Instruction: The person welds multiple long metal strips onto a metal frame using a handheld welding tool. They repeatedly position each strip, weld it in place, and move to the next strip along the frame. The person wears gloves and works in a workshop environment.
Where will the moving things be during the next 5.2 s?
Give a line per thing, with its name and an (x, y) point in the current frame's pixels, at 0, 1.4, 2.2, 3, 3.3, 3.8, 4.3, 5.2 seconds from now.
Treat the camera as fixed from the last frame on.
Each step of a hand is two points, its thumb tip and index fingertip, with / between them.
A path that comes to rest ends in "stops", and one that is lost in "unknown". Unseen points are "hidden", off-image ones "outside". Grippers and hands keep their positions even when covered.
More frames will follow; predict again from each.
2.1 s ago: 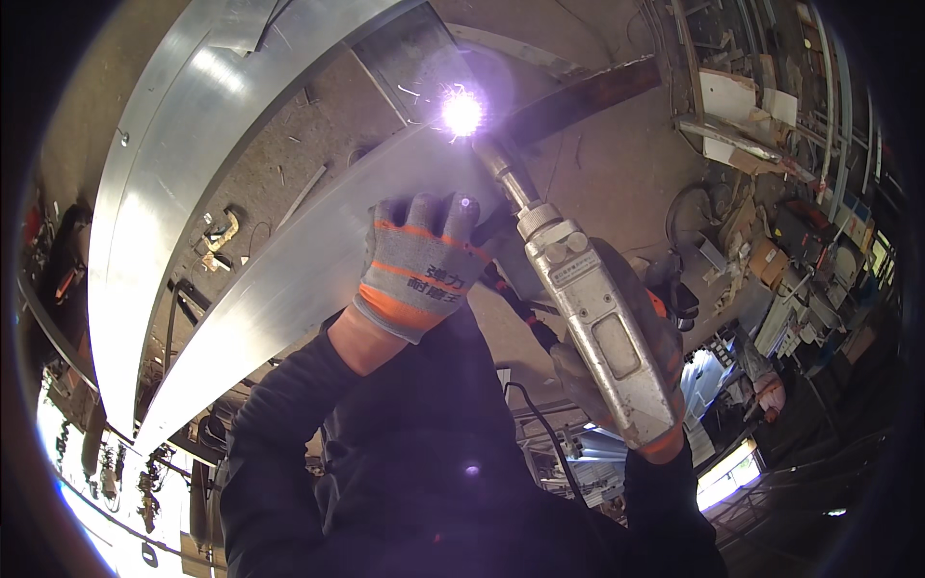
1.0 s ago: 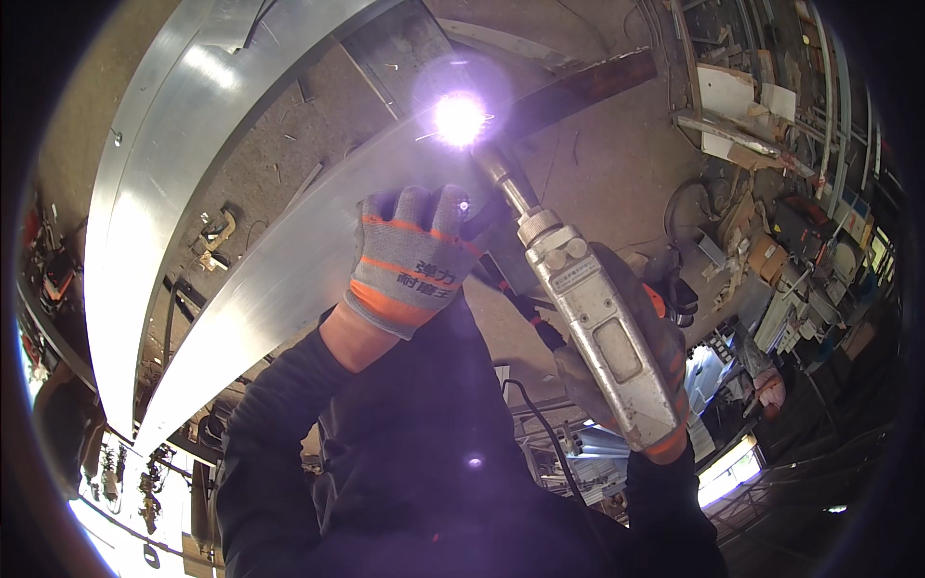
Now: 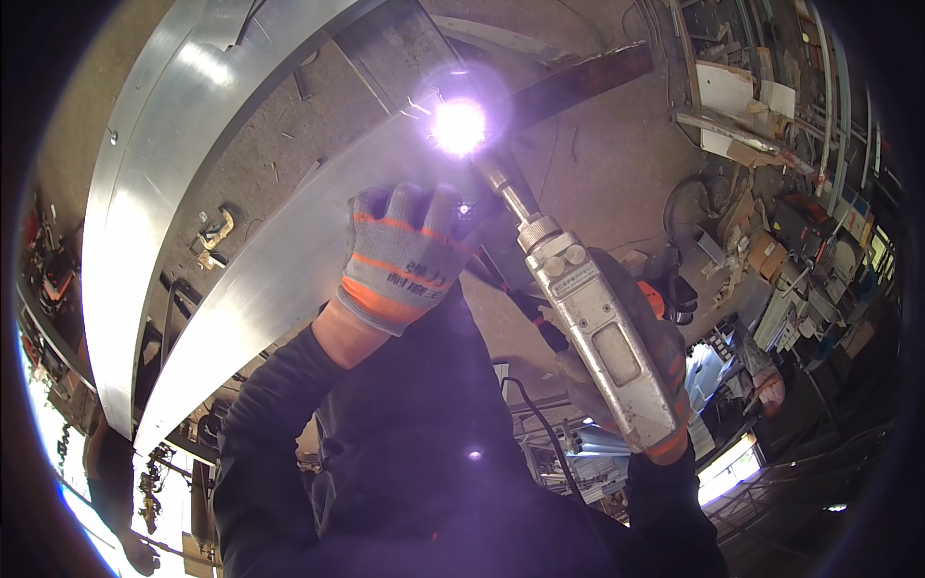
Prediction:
handheld laser welding gun: (591, 319) (595, 328) (596, 334) (597, 341) (598, 344) (602, 351) (627, 354) (675, 423)
long curved tapered metal strip: (272, 277) (271, 279) (273, 281) (277, 284) (279, 285) (281, 290) (198, 324) (198, 324)
small rectangular metal plate: (223, 20) (223, 20) (223, 20) (223, 20) (223, 20) (223, 20) (223, 20) (214, 2)
left hand: (450, 236)/(472, 212) (472, 292)/(436, 300) (477, 293)/(428, 308) (465, 289)/(438, 296) (463, 286)/(435, 299) (466, 287)/(437, 301) (289, 31)/outside (232, 41)/(174, 32)
right hand: (599, 343)/(562, 342) (603, 341)/(567, 342) (598, 365)/(570, 338) (590, 385)/(576, 333) (587, 390)/(578, 331) (587, 395)/(591, 323) (597, 397)/(618, 343) (630, 451)/(650, 426)

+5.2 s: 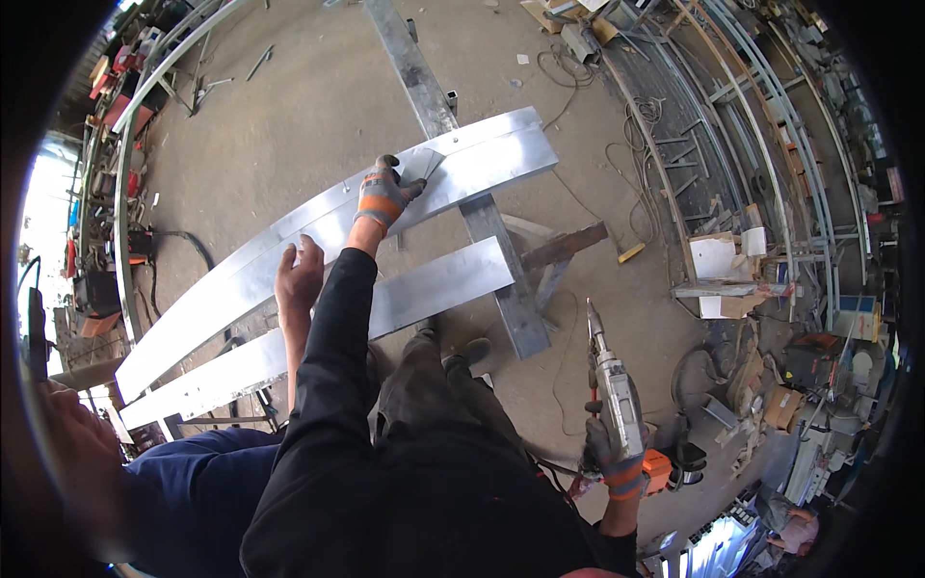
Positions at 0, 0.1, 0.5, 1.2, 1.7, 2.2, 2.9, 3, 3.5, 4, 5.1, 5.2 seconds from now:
handheld laser welding gun: (617, 394) (615, 395) (620, 393) (610, 376) (602, 378) (562, 366) (565, 359) (565, 359) (562, 352) (564, 353) (622, 367) (625, 369)
long curved tapered metal strip: (267, 355) (267, 355) (267, 355) (267, 355) (267, 355) (300, 348) (297, 349) (297, 350) (296, 347) (298, 346) (293, 351) (286, 354)
small rectangular metal plate: (421, 163) (417, 166) (373, 190) (269, 271) hidden hidden hidden hidden hidden hidden hidden hidden
left hand: (422, 185)/(393, 162) (420, 187)/(392, 162) (368, 206)/(367, 198) (309, 299)/(310, 293) (264, 300)/(282, 288) (438, 288)/(439, 272) (439, 288)/(440, 271) (439, 288)/(440, 271) (438, 288)/(439, 272) (440, 286)/(443, 272) (428, 335)/(420, 270) (426, 338)/(420, 273)
right hand: (590, 422)/(599, 397) (591, 421)/(598, 398) (593, 419)/(598, 399) (591, 417)/(600, 380) (579, 416)/(591, 381) (552, 388)/(562, 351) (551, 386)/(562, 347) (550, 383)/(562, 345) (565, 355)/(558, 347) (573, 347)/(553, 355) (595, 414)/(595, 400) (598, 415)/(598, 400)

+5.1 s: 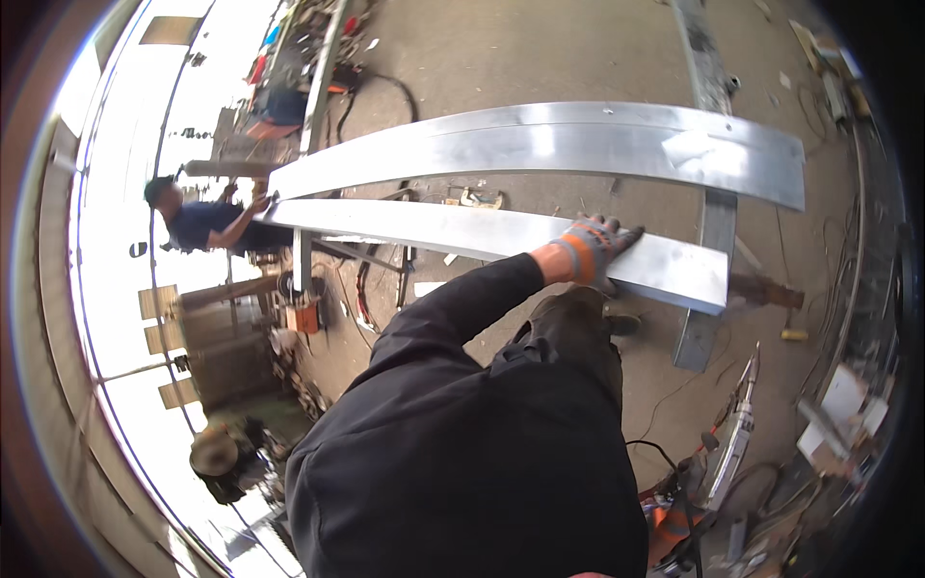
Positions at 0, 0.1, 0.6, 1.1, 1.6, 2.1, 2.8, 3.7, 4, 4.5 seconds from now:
handheld laser welding gun: (736, 441) (738, 446) (731, 461) (714, 446) (727, 431) (734, 397) (731, 353) (727, 356) stops
long curved tapered metal strip: (462, 228) (448, 230) (463, 211) (486, 213) (529, 252) (543, 235) (544, 242) (543, 249) stops
left hand: (610, 292)/(638, 227) (609, 294)/(636, 229) (613, 256)/(612, 224) (587, 256)/(606, 206) (653, 262)/(650, 235) (678, 295)/(710, 276) (698, 306)/(709, 295) stops
right hand: (686, 464)/(695, 452) (690, 468)/(699, 455) (684, 472)/(711, 449) (673, 461)/(699, 446) (695, 435)/(740, 411) (705, 402)/(752, 376) (704, 363)/(745, 327) (703, 363)/(731, 340) (704, 363)/(736, 331) (705, 369)/(732, 342)

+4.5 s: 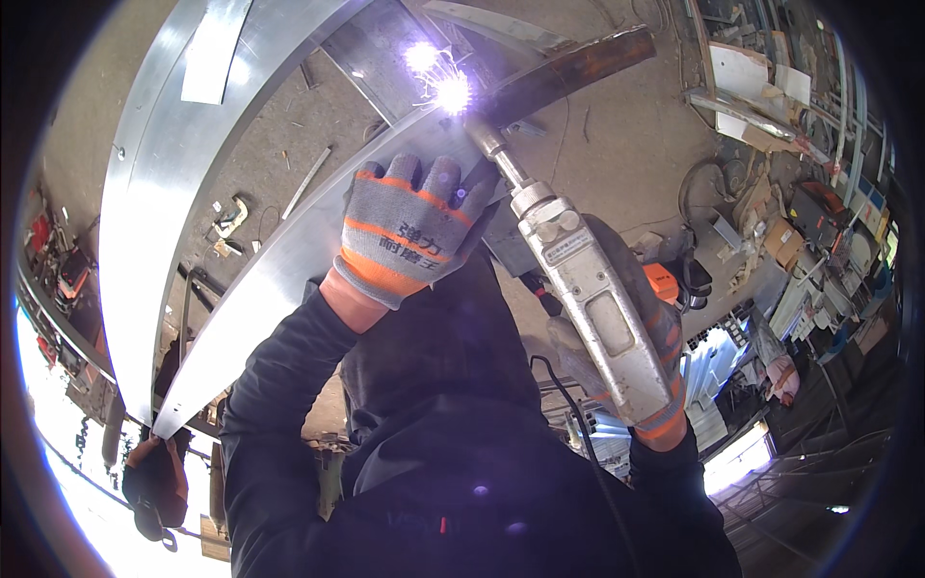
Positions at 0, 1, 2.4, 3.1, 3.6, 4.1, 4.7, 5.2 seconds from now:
handheld laser welding gun: (590, 295) (592, 292) (600, 294) (604, 299) (606, 302) (607, 305) stops
left hand: (468, 214)/(479, 177) (463, 213)/(475, 175) (469, 209)/(486, 169) (474, 218)/(484, 190) (331, 227)/(327, 214) (326, 226)/(315, 211) stops
right hand: (561, 337)/(583, 252) (574, 331)/(579, 262) (592, 324)/(578, 280) (628, 284)/(565, 293) (619, 312)/(574, 307) (617, 312)/(578, 303) (589, 357)/(588, 291) (590, 356)/(587, 302)

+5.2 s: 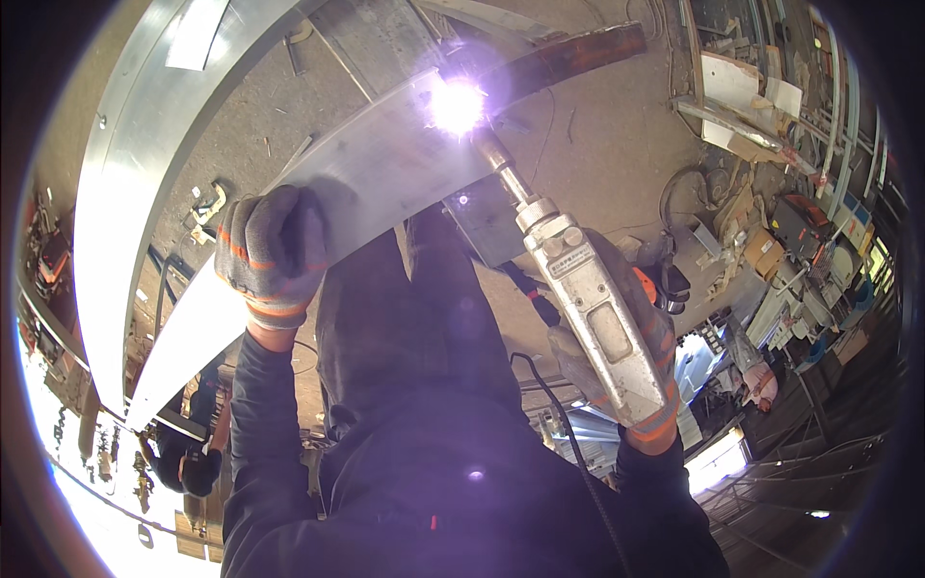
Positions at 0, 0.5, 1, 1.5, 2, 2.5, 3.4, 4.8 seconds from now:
handheld laser welding gun: (588, 305) (592, 308) (596, 312) (597, 316) (597, 321) stops
right hand: (569, 353)/(566, 296) (577, 356)/(572, 306) (578, 349)/(592, 293) (585, 342)/(591, 294) (583, 357)/(585, 303) (607, 355)/(586, 300) (565, 354)/(588, 296) (613, 333)/(572, 302)

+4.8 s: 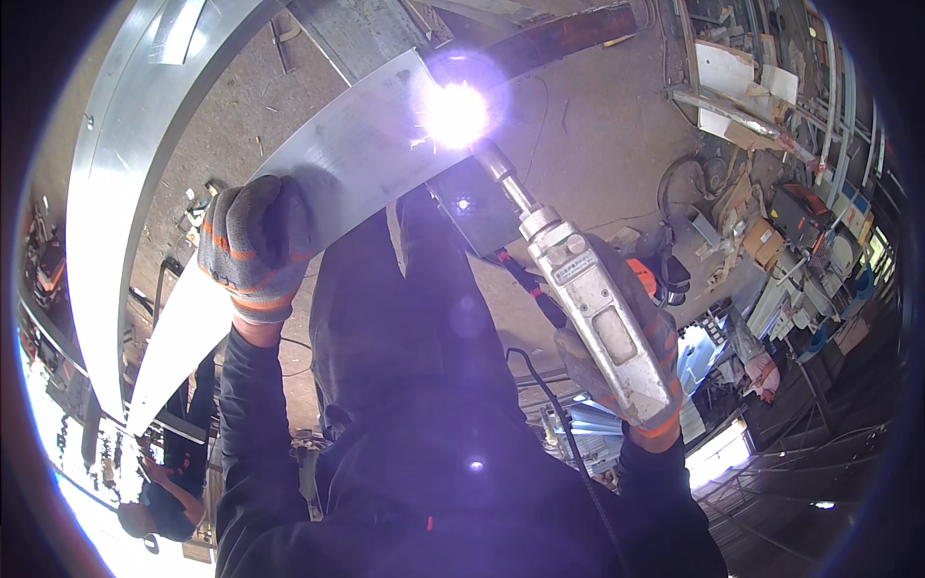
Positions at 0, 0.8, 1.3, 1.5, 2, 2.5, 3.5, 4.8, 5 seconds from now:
handheld laser welding gun: (594, 311) (595, 313) (597, 317) (598, 317) (597, 323) (595, 330) (649, 294) (625, 368) (626, 397)
long curved tapered metal strip: (237, 253) (235, 254) (236, 254) (237, 254) (238, 254) (233, 260) (170, 362) (179, 343) (173, 355)
left hand: (284, 189)/(272, 180) (287, 190)/(268, 184) (282, 188)/(270, 179) (281, 188)/(269, 179) (276, 187)/(267, 176) (281, 190)/(259, 172) (336, 224)/(294, 129) (346, 235)/(280, 130) (340, 242)/(282, 129)
right hand: (606, 317)/(563, 286) (618, 326)/(564, 283) (592, 358)/(581, 282) (584, 362)/(586, 279) (576, 360)/(594, 277) (570, 356)/(593, 275) (602, 357)/(603, 309) (569, 412)/(602, 372) (558, 429)/(608, 385)

